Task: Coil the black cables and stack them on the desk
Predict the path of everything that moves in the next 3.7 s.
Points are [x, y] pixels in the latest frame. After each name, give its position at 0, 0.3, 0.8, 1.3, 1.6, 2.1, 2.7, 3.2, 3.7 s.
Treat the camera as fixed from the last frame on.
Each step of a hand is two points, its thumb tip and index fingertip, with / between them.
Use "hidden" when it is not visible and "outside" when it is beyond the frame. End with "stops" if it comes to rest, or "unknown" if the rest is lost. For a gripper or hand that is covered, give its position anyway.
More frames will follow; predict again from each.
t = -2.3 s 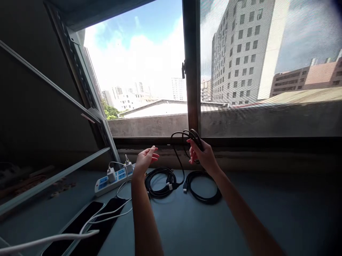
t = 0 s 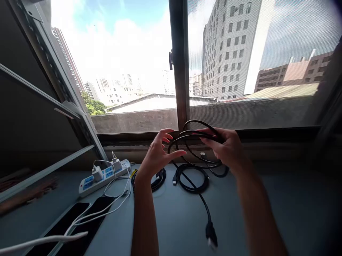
black HDMI cable: [198, 144] [199, 144] [186, 146] [206, 142] [215, 134] [200, 129] [182, 139] [176, 147] [184, 158]
left hand: [184, 152]/[174, 132] [182, 141]/[182, 136] [171, 134]/[164, 152] [191, 142]/[190, 158] [206, 147]/[213, 173] [181, 129]/[184, 135] [164, 138]/[169, 129] [154, 145]/[163, 139] [164, 140]/[172, 141]
right hand: [200, 138]/[195, 133] [205, 143]/[197, 137] [191, 143]/[191, 143] [213, 128]/[231, 148] [227, 130]/[245, 157] [214, 125]/[225, 142] [195, 133]/[202, 118] [187, 143]/[188, 144] [181, 175]/[202, 186]

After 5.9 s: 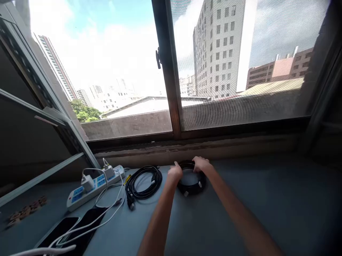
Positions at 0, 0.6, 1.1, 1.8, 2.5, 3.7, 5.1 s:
right hand: [191, 166]/[192, 163] [204, 171]/[203, 170] [199, 165]/[201, 165] [193, 169]/[196, 167] [188, 171]/[190, 170] [177, 170]/[178, 172] [189, 149]/[194, 152]

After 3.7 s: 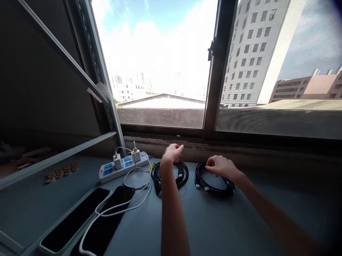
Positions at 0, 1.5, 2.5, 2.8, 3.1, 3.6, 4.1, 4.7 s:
black HDMI cable: [172, 174] [168, 169] [227, 145] [233, 146] [238, 146] [271, 152] [231, 169] [233, 167]
left hand: [182, 146]/[182, 152] [189, 152]/[185, 153] [231, 110]/[221, 104] [256, 114]/[245, 108] [242, 115]/[235, 107] [196, 116]/[200, 116] [226, 120]/[202, 116] [244, 127]/[202, 111]
right hand: [208, 168]/[208, 169] [277, 141]/[274, 148] [278, 150]/[265, 161] [245, 159]/[237, 153] [251, 144]/[238, 153] outside/[290, 112] [226, 156]/[216, 154] [237, 154]/[233, 165]

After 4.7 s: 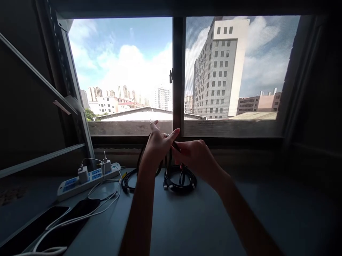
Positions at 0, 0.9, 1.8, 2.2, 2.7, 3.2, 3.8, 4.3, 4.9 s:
black HDMI cable: [167, 156] [144, 137] [171, 146] [175, 149] [195, 143] [187, 151] [173, 146] [203, 144] [202, 149]
left hand: [179, 130]/[158, 121] [155, 119]/[147, 106] [155, 118]/[153, 112] [178, 119]/[181, 115] [158, 117]/[172, 119] [186, 129]/[184, 129] [180, 124]/[179, 118] [193, 126]/[187, 117] [187, 139]/[183, 115]
right hand: [174, 149]/[174, 158] [168, 156]/[168, 159] [198, 130]/[186, 129] [190, 129]/[179, 137] [207, 130]/[202, 121] [177, 160]/[178, 154] [172, 159]/[175, 143] [209, 137]/[204, 131] [199, 145]/[195, 137]

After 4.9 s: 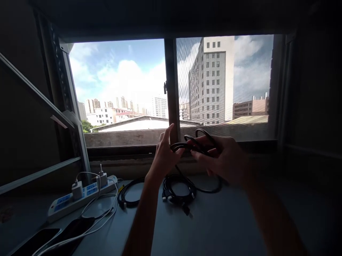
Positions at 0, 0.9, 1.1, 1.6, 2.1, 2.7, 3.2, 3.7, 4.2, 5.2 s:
black HDMI cable: [197, 156] [179, 155] [184, 148] [201, 146] [177, 147] [170, 145] [181, 145] [180, 149] [187, 148] [193, 145]
left hand: [182, 148]/[177, 124] [176, 139]/[175, 131] [179, 134]/[177, 126] [188, 134]/[191, 142] [165, 138]/[155, 156] [156, 134]/[150, 147] [162, 136]/[155, 151] [162, 137]/[158, 150] [170, 136]/[166, 148] [173, 123]/[166, 159]
right hand: [192, 154]/[189, 145] [188, 148]/[185, 142] [192, 144]/[191, 143] [202, 140]/[209, 145] [181, 146]/[180, 146] [176, 149]/[173, 148] [184, 146]/[182, 143] [182, 150]/[180, 144] [191, 146]/[190, 139] [193, 145]/[190, 145]

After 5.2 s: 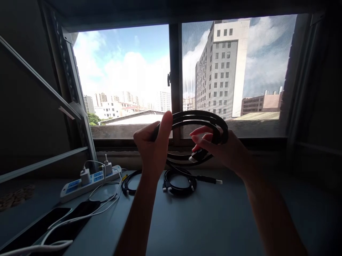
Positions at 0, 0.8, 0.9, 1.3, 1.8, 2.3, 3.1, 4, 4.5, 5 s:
black HDMI cable: [191, 137] [183, 142] [182, 143] [184, 147] [185, 147] [180, 153] [193, 136] [177, 128] [173, 133] [176, 141]
left hand: [170, 113]/[162, 150] [170, 117]/[156, 141] [170, 117]/[156, 141] [174, 120]/[159, 144] [174, 122]/[160, 140] [175, 125]/[158, 145] [184, 131]/[180, 134] [161, 117]/[154, 137] [160, 120]/[152, 136] [166, 127]/[160, 138]
right hand: [192, 137]/[190, 138] [194, 127]/[184, 135] [195, 125]/[190, 119] [197, 127]/[193, 134] [197, 132]/[194, 124] [188, 137]/[190, 146] [204, 120]/[208, 133] [181, 138]/[180, 138] [175, 152]/[171, 150] [186, 131]/[188, 122]

